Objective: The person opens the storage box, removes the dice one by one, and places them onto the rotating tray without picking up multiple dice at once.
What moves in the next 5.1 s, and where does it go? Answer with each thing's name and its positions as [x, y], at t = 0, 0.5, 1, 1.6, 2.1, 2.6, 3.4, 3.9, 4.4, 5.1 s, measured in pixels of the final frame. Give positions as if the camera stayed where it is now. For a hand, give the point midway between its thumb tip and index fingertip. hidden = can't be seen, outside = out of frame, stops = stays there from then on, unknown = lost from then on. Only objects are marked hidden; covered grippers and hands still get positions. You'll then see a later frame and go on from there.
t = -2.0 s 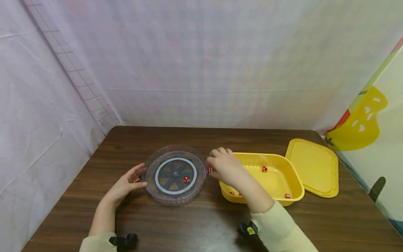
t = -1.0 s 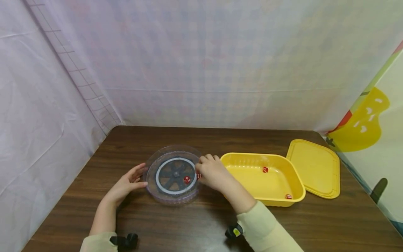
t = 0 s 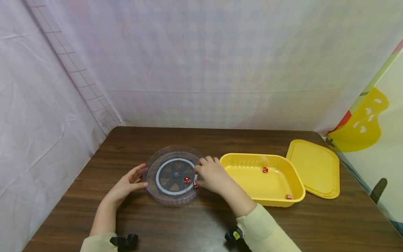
right hand: [203, 177] [204, 177] [209, 175] [219, 175] [227, 176] [234, 179] [245, 185] [247, 188] stops

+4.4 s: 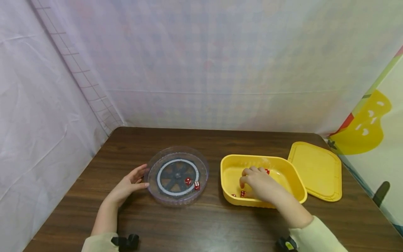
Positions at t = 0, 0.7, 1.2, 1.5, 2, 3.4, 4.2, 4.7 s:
red die: [242, 193] [243, 191] [243, 188] [242, 186] [239, 184] [211, 177] [204, 177] [203, 178]
right hand: [247, 190] [248, 190] [248, 187] [247, 186] [244, 184] [218, 177] [210, 177] [207, 177]

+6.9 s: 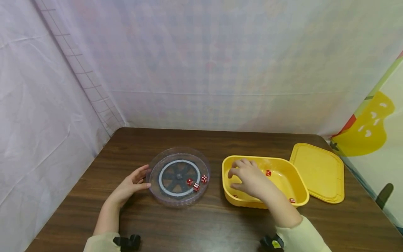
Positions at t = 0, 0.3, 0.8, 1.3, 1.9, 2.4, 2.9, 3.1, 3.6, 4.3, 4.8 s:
red die: [236, 196] [236, 196] [236, 196] [236, 196] [234, 194] [235, 193] [237, 190] [237, 188] [234, 184] [223, 180] [215, 178]
right hand: [235, 181] [237, 184] [239, 189] [239, 191] [239, 192] [240, 191] [242, 188] [242, 187] [239, 184] [230, 178] [221, 178]

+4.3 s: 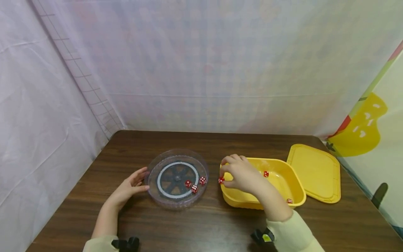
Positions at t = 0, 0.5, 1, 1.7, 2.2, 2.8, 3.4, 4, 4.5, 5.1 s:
red die: [221, 181] [213, 180] [205, 177] [199, 177] [196, 177] [196, 181] stops
right hand: [228, 179] [219, 179] [212, 177] [205, 176] [202, 176] [202, 176] [205, 177] [210, 178] [216, 179] [227, 179]

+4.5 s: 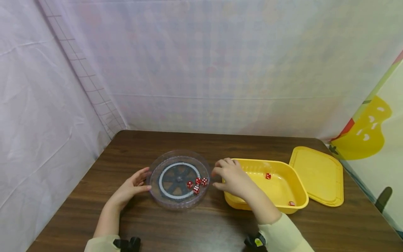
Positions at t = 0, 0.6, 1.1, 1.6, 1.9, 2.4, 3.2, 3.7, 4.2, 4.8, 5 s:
right hand: [218, 180] [229, 180] [237, 181] [248, 180] [254, 179] [262, 179] [270, 176] [270, 176] [270, 176] [273, 180] [273, 181]

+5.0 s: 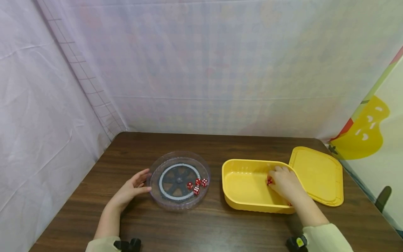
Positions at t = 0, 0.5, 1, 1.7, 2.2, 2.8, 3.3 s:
red die: [269, 181] [269, 180] [268, 180] [265, 179] [259, 177] [247, 176] [233, 174]
right hand: [273, 181] [272, 180] [270, 179] [267, 179] [261, 178] [251, 177] [237, 175]

